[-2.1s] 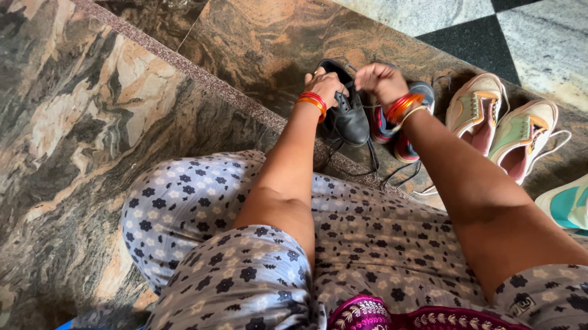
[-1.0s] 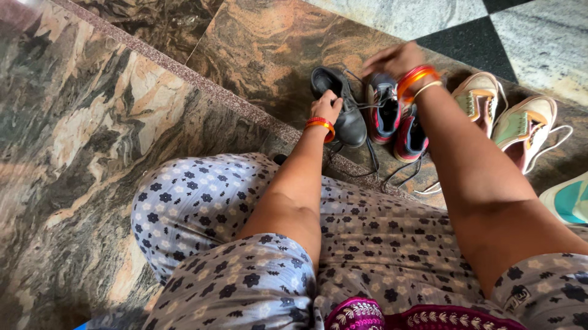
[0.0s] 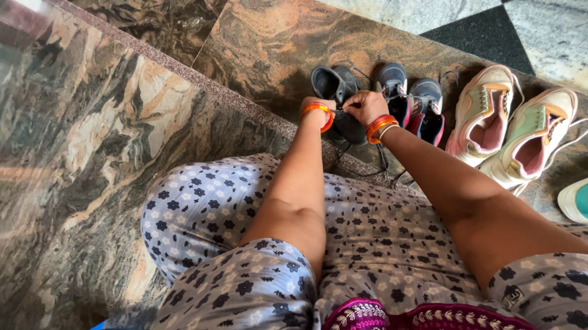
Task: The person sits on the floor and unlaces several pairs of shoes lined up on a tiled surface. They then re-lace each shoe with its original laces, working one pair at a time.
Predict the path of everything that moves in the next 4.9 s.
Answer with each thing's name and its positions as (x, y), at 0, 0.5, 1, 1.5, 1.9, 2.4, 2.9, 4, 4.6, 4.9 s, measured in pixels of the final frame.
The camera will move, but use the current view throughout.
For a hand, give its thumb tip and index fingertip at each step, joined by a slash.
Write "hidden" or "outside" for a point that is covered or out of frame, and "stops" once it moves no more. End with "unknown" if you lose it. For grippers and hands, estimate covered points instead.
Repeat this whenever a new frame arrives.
black leather shoe: (339, 104) (352, 108) (356, 108) (358, 108) (358, 109) (358, 109) (356, 110) (361, 109) (356, 113) (355, 114)
black shoelace: (341, 109) (349, 106) (353, 105) (355, 105) (355, 105) (356, 107) (350, 106) (355, 114) (341, 83) (327, 74)
left hand: (334, 104)/(330, 109) (342, 101)/(335, 98) (349, 99)/(342, 96) (352, 97)/(347, 97) (355, 98)/(349, 98) (351, 96)/(350, 99) (348, 97)/(344, 100) (352, 115)/(346, 112) (318, 53)/(319, 55) (277, 16)/(281, 14)
right hand: (346, 110)/(345, 105) (350, 109)/(350, 105) (355, 109)/(355, 102) (358, 109)/(357, 103) (357, 110)/(361, 102) (359, 110)/(359, 105) (355, 111)/(354, 108) (360, 114)/(361, 108) (363, 100)/(370, 100) (362, 100)/(368, 101)

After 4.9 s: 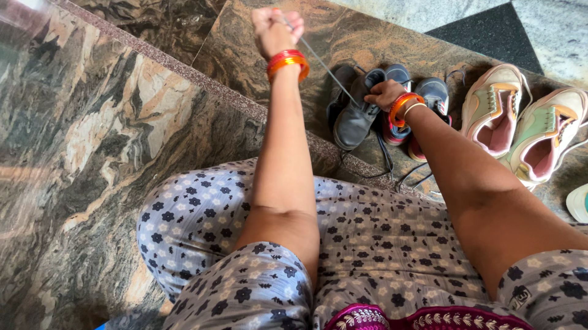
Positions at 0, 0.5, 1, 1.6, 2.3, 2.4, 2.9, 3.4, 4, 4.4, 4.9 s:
black leather shoe: (358, 112) (354, 112) (350, 118) (354, 105) (363, 75) (371, 74) (374, 66) (361, 70) (351, 112) (346, 117) (346, 117)
black shoelace: (329, 72) (322, 80) (333, 95) (365, 67) (410, 27) (415, 38) (369, 46) (383, 51) (386, 53) (352, 69) (351, 61)
left hand: (278, 14)/(281, 12) (271, 28)/(274, 25) (321, 45)/(310, 27) (360, 135)/(327, 107) (331, 99)/(338, 62) (333, 94)/(349, 58) (335, 79)/(349, 33) (322, 93)/(332, 51) (332, 137)/(324, 106) (361, 62)/(351, 55) (360, 25)/(368, 20)
right hand: (366, 98)/(372, 98) (379, 105)/(363, 99) (379, 114)/(365, 100) (366, 109)/(366, 106) (434, 15)/(428, 5) (435, 23)/(422, 9) (381, 45)/(375, 41) (400, 54)/(397, 50) (413, 22)/(414, 21) (355, 26)/(353, 16) (385, 2)/(383, 2)

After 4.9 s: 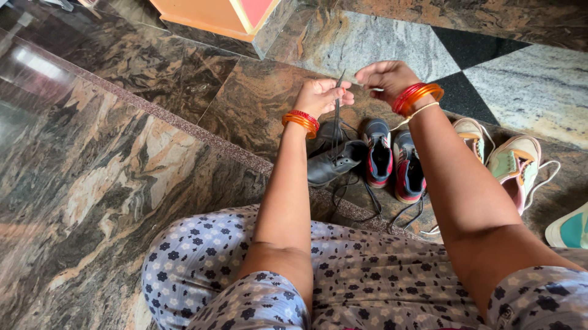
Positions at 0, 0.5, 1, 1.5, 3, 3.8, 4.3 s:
black shoelace: (337, 117) (339, 122) (339, 119) (354, 120) (343, 109) (345, 115) (350, 109)
left hand: (343, 90)/(349, 86) (344, 88)/(348, 82) (346, 88)/(350, 84) (338, 113)/(337, 117) (337, 75)/(335, 72) (354, 95)/(353, 96) (344, 161)/(340, 154)
right hand: (361, 74)/(360, 74) (347, 90)/(346, 85) (351, 86)/(348, 82) (359, 73)/(360, 76) (350, 74)/(351, 71) (356, 75)/(355, 70) (355, 68)/(356, 67)

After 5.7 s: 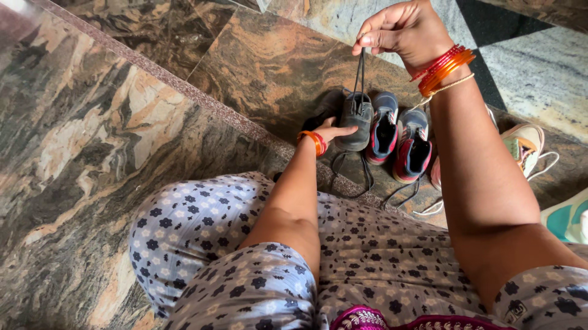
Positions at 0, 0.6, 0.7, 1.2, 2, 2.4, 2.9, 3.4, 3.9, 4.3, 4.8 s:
black leather shoe: (355, 122) (391, 118) (404, 110) (374, 81) (389, 56) (394, 99) (399, 113) (400, 115) stops
black shoelace: (360, 78) (392, 68) (402, 66) (395, 60) (407, 63) (404, 107) (408, 119) (408, 119) (409, 125) (400, 111) (406, 116)
left hand: (353, 129)/(333, 118) (385, 96)/(393, 111) (399, 88)/(390, 94) (363, 61)/(361, 59) (380, 54)/(383, 38) (388, 98)/(393, 85) (388, 124)/(394, 100) (389, 112)/(391, 107) (390, 108)/(392, 101) (393, 108)/(398, 102) (397, 110)/(399, 99)
right hand: (364, 37)/(363, 37) (391, 26)/(392, 24) (399, 21)/(400, 19) (433, 15)/(423, 15) (429, 45)/(426, 44) (410, 99)/(409, 82) (412, 113)/(411, 101) (408, 114)/(405, 101) (411, 127)/(419, 121) (395, 106)/(396, 109) (413, 116)/(414, 118)

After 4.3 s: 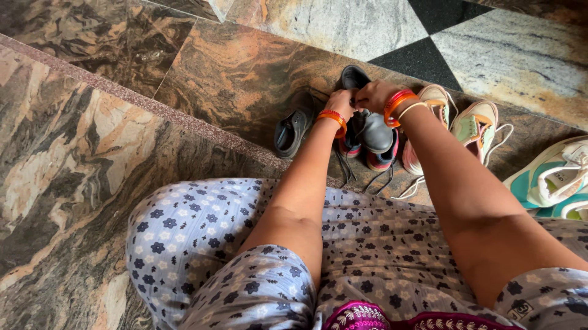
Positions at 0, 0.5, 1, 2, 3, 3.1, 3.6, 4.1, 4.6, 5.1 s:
black shoelace: (363, 108) (369, 113) (384, 108) (370, 110) (370, 110) (370, 110) (367, 108) stops
right hand: (358, 104)/(359, 106) (376, 112)/(377, 113) (400, 105)/(404, 100) (375, 101)/(371, 97) (375, 100)/(371, 98) (376, 102)/(371, 100) (370, 106)/(366, 103) (367, 109)/(366, 103) (367, 112)/(364, 104) (368, 107)/(366, 96)

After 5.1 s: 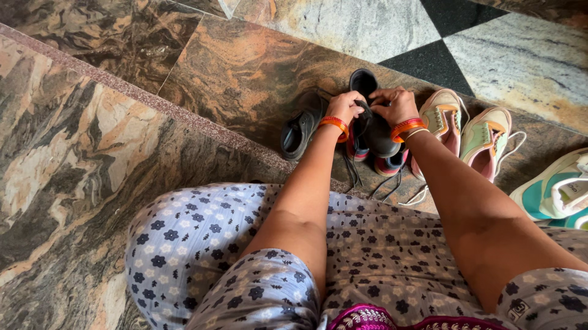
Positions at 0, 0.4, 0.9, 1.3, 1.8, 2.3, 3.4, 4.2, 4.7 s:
black leather shoe: (375, 115) (376, 114) (364, 100) (377, 115) (378, 115) (368, 111) (388, 117) (385, 118) (372, 106)
black shoelace: (371, 106) (371, 106) (359, 109) (345, 113) (346, 119) hidden (409, 77) (419, 101) (393, 96)
left hand: (362, 110)/(364, 104) (361, 107)/(362, 99) (361, 105)/(363, 99) (364, 107)/(364, 101) (359, 106)/(361, 104) (360, 124)/(357, 113) (369, 109)/(366, 114) (368, 110)/(376, 99) (363, 95)/(359, 92)
right hand: (375, 108)/(373, 97) (374, 110)/(372, 91) (372, 101)/(367, 100) (299, 124)/(291, 111) (292, 134)/(287, 130) (361, 131)/(380, 125) (452, 67)/(426, 44) (438, 48)/(434, 55) (394, 73)/(394, 74)

